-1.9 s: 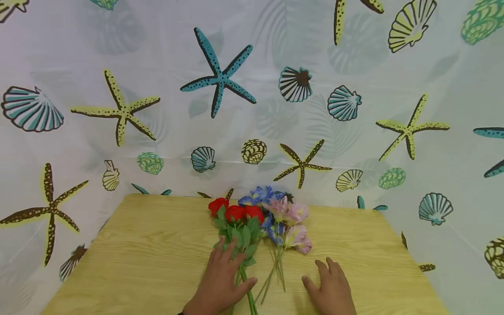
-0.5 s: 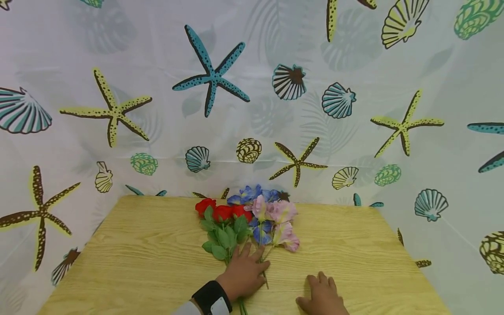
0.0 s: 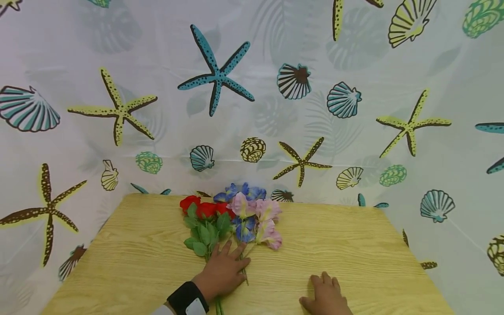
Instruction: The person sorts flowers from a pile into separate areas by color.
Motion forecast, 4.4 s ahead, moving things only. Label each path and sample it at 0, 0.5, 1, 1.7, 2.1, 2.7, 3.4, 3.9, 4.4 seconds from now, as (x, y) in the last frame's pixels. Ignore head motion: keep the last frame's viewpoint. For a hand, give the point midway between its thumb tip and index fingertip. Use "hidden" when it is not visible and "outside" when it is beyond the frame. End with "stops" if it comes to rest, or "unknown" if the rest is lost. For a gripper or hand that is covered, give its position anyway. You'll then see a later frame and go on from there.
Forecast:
bunch of mixed artificial flowers: (226, 222) (208, 222) (181, 224) (151, 224) (150, 224) (149, 224) (145, 226) stops
red rose with leafy stem: (221, 227) (202, 228) (173, 229) (142, 229) (141, 229) (140, 230) (142, 232) (142, 232) (144, 225)
pink flower: (240, 207) (220, 207) (193, 208) (162, 207) (160, 207) (156, 207) (175, 205) stops
pink flower: (268, 210) (255, 209) (231, 209) (202, 205) (201, 205) (202, 204) stops
pink flower: (269, 234) (253, 235) (229, 234) (200, 230) stops
left hand: (250, 264) (231, 265) (206, 266) (179, 264) (178, 263) (179, 261) (153, 258) (140, 268) (145, 256)

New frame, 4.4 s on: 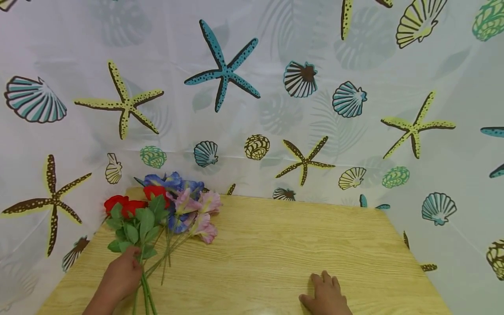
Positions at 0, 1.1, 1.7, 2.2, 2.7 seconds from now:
red rose with leafy stem: (148, 220) (212, 197) (238, 199) (250, 201) (267, 203)
left hand: (149, 251) (216, 231) (245, 233) (255, 234) (252, 244)
right hand: (304, 280) (274, 254) (248, 268) (254, 267) (273, 267)

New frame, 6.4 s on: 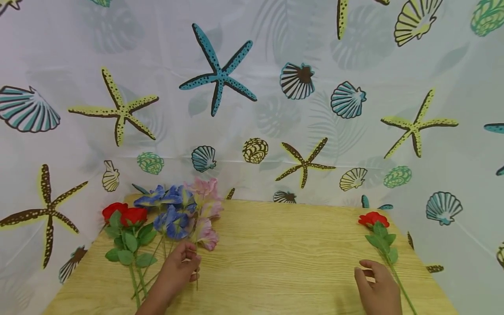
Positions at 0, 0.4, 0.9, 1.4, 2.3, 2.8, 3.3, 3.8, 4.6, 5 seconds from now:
pink flower: (203, 193) (202, 205) (251, 214) (272, 220) (268, 229) (298, 219) (323, 218) (330, 223) (332, 230) (332, 230)
left hand: (203, 250) (212, 261) (255, 279) (270, 287) (271, 295) (257, 279) (220, 258) (181, 245) stops
right hand: (355, 259) (323, 248) (283, 255) (267, 259) (270, 264) (294, 253) (320, 249) (335, 251) (344, 250) (343, 244)

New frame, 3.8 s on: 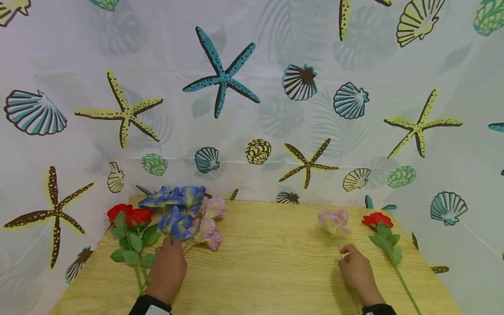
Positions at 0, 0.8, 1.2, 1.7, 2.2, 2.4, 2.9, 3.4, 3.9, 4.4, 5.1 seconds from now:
blue flower: (191, 198) (193, 198) (190, 195) (203, 182) (248, 196) (262, 200) (273, 206) (279, 209) (289, 213) (294, 222) (300, 223)
pink flower: (213, 208) (213, 208) (213, 208) (213, 208) (213, 208) (213, 208) (213, 208) (213, 208) (213, 208) (213, 208) (225, 217)
left hand: (185, 245) (184, 247) (183, 246) (196, 244) (238, 266) (251, 274) (261, 284) (264, 282) (233, 269) (190, 258) (183, 263)
right hand: (339, 251) (348, 251) (347, 245) (328, 237) (288, 246) (271, 249) (264, 252) (270, 251) (292, 252) (302, 255) (304, 255)

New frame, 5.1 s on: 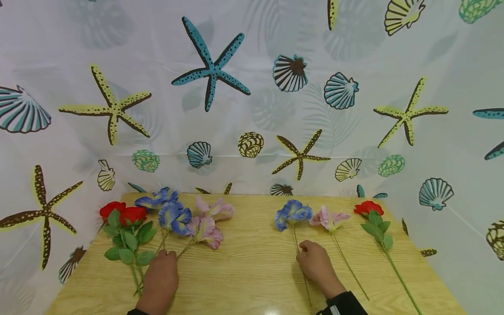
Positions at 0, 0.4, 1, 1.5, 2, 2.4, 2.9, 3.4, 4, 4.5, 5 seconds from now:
pink flower: (214, 209) (208, 206) (211, 183) (229, 193) (275, 202) (281, 197) (283, 197) (306, 187) (339, 196) (344, 209) (346, 214)
left hand: (179, 259) (179, 257) (191, 246) (224, 259) (255, 276) (263, 274) (268, 274) (244, 267) (203, 250) (193, 255) (190, 258)
right hand: (298, 245) (299, 244) (296, 238) (277, 238) (256, 246) (264, 242) (271, 244) (300, 234) (338, 235) (350, 244) (350, 248)

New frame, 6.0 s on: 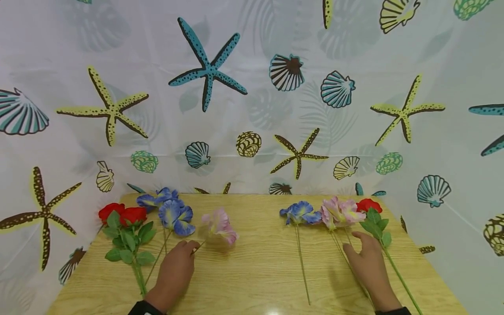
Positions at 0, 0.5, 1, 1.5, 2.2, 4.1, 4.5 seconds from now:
pink flower: (218, 229) (216, 206) (222, 202) (231, 202) (236, 204) (354, 212) (355, 212)
left hand: (202, 248) (216, 239) (233, 236) (247, 238) (256, 239) (174, 263) (174, 258)
right hand: (345, 233) (324, 229) (266, 253) (249, 262) (258, 263) (356, 257) (357, 254)

